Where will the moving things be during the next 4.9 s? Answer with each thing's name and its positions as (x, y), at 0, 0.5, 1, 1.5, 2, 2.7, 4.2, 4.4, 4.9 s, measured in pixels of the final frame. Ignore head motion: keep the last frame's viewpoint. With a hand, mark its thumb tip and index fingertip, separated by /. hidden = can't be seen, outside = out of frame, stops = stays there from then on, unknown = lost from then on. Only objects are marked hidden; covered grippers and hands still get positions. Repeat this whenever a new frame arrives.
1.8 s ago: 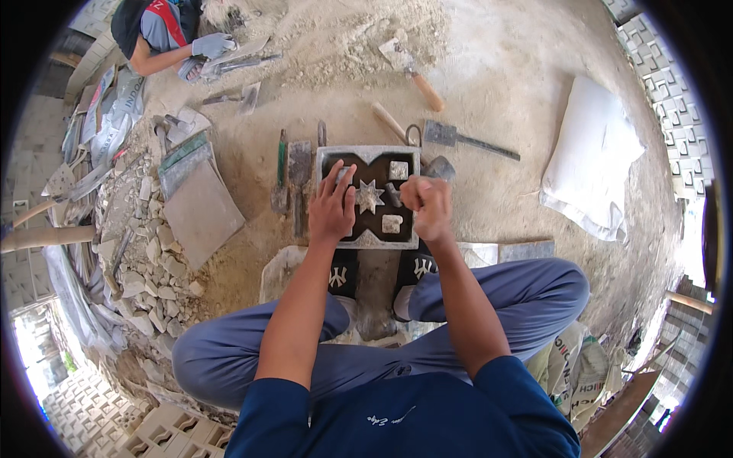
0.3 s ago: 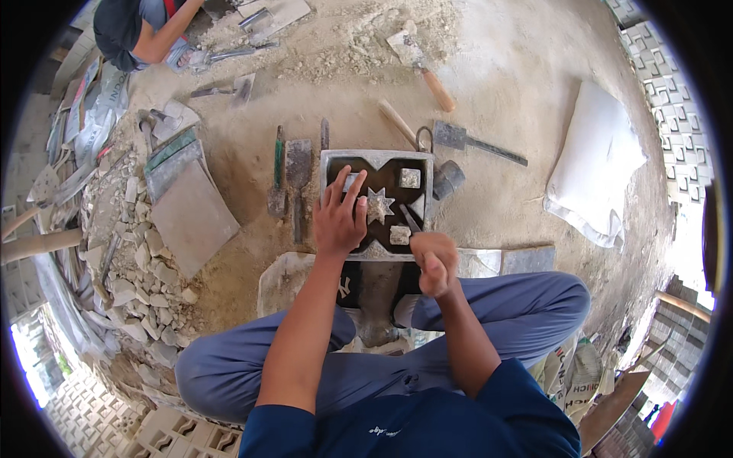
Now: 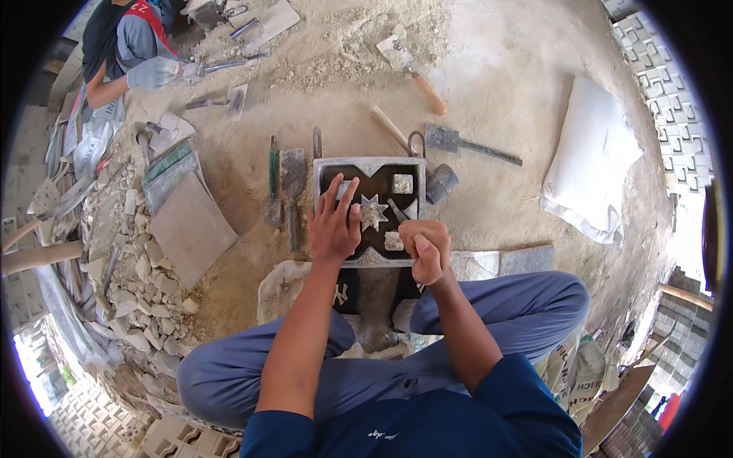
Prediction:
metal tamping tool with flat head: (402, 218) (395, 199) (396, 187) (387, 187) (383, 189) (387, 184) stops
left hand: (357, 204)/(358, 180) (367, 215)/(370, 193) (374, 229)/(366, 194) stops
right hand: (418, 236)/(425, 251) (422, 190)/(422, 216) (449, 163)/(426, 197) (405, 158)/(404, 192) (374, 163)/(391, 192) (386, 154)/(393, 183) (430, 153)/(407, 190) (454, 154)/(422, 190) (420, 147)/(409, 188)

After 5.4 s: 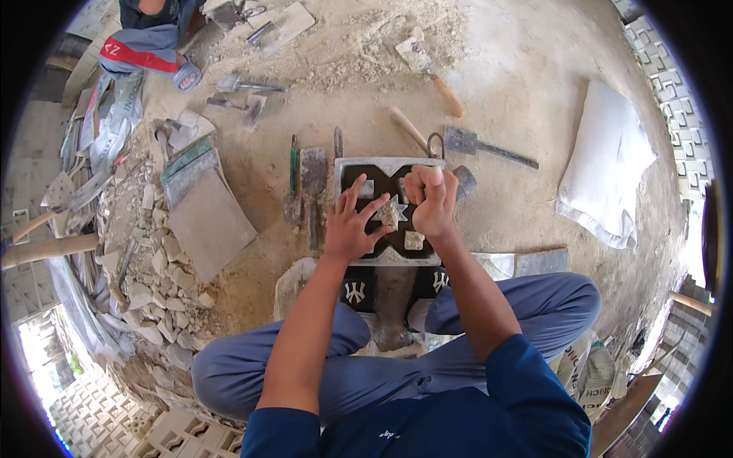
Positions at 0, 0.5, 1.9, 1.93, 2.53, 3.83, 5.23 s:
metal tamping tool with flat head: (405, 189) (416, 183) (446, 212) (449, 214) (448, 214) (409, 215) (414, 214)
right hand: (434, 164)/(423, 198) (474, 161)/(437, 190) (525, 231)/(483, 246) (530, 235)/(488, 248) (517, 213)/(479, 224) (435, 184)/(427, 205) (436, 184)/(442, 216)

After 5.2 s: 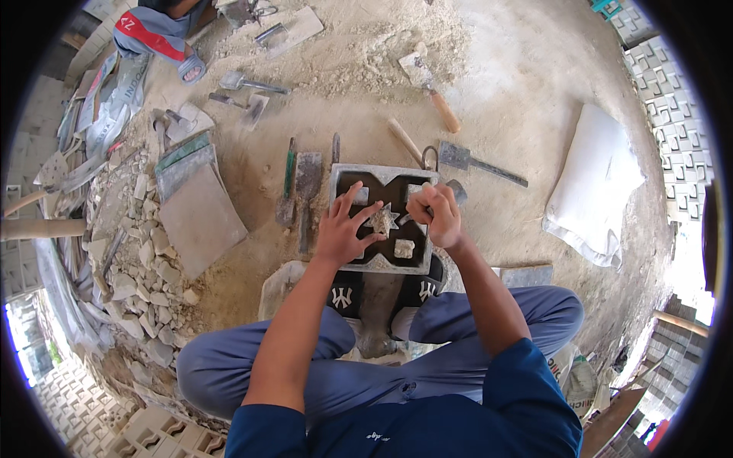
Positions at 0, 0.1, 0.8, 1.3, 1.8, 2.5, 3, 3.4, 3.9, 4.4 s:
metal tamping tool with flat head: (409, 218) (414, 215) (410, 216) (406, 221) (404, 217) (421, 213) (439, 216) (433, 210) (415, 207) (413, 205)
right hand: (432, 189)/(436, 222) (435, 187)/(438, 221) (428, 197)/(433, 224) (432, 216)/(437, 235) (426, 201)/(429, 224) (447, 214)/(440, 236) (512, 198)/(483, 233) (491, 202)/(466, 232) (462, 195)/(440, 220) (453, 183)/(438, 211)

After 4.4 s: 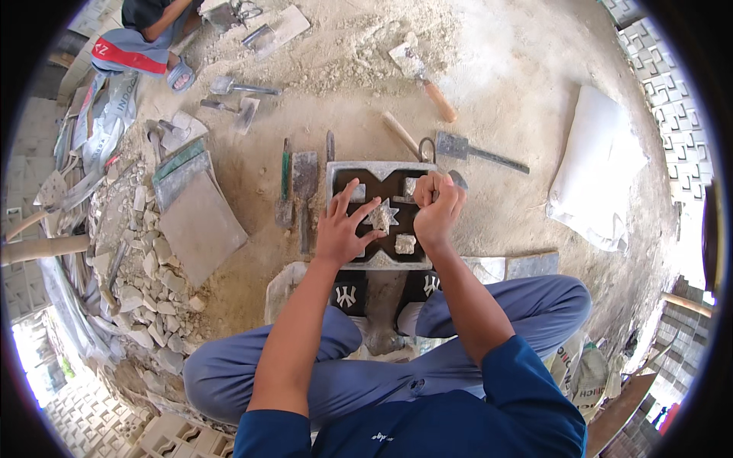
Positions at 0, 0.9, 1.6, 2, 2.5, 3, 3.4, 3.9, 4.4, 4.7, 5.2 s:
metal tamping tool with flat head: (410, 200) (426, 189) (409, 192) (402, 188) (396, 186) (402, 188) (413, 184) (407, 183) (407, 185) (418, 171) (400, 180)
right hand: (450, 175)/(437, 205) (531, 181)/(473, 202) (437, 168)/(421, 197) (421, 153)/(416, 188) (416, 162)/(412, 185) (420, 182)/(415, 191) (436, 179)/(426, 202) (449, 169)/(431, 200) (440, 161)/(426, 195) (467, 135)/(443, 175) (434, 140)/(415, 173)

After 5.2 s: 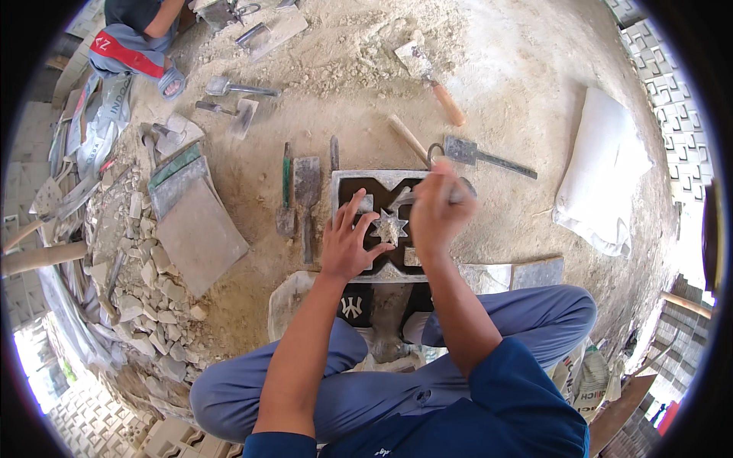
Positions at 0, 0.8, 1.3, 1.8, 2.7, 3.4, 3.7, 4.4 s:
right hand: (448, 156)/(426, 189) (446, 150)/(426, 187) (438, 145)/(417, 181) (438, 145)/(423, 183) (438, 150)/(424, 191) (428, 147)/(415, 185) (455, 151)/(444, 193) (434, 184)/(431, 205)

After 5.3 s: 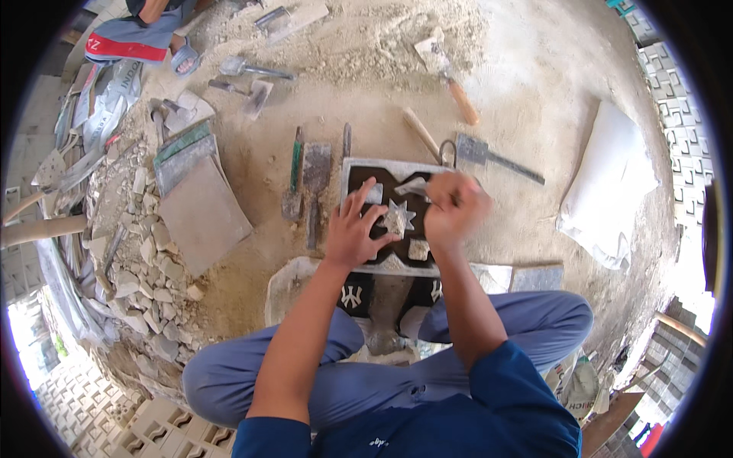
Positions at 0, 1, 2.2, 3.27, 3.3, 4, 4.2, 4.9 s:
metal tamping tool with flat head: (421, 189) (451, 208) (441, 249) (423, 243) (420, 241) (428, 245) (429, 242) (443, 244)
left hand: (393, 240)/(379, 214) (392, 229)/(379, 208) (373, 217)/(378, 206) (381, 224)/(379, 208) (381, 223)/(379, 207) (389, 235)/(381, 209) stops
right hand: (462, 174)/(450, 204) (535, 205)/(498, 232) (495, 252)/(464, 268) (449, 232)/(442, 256) (457, 233)/(446, 259) (465, 225)/(452, 255) (464, 226)/(451, 259) (481, 236)/(460, 263)

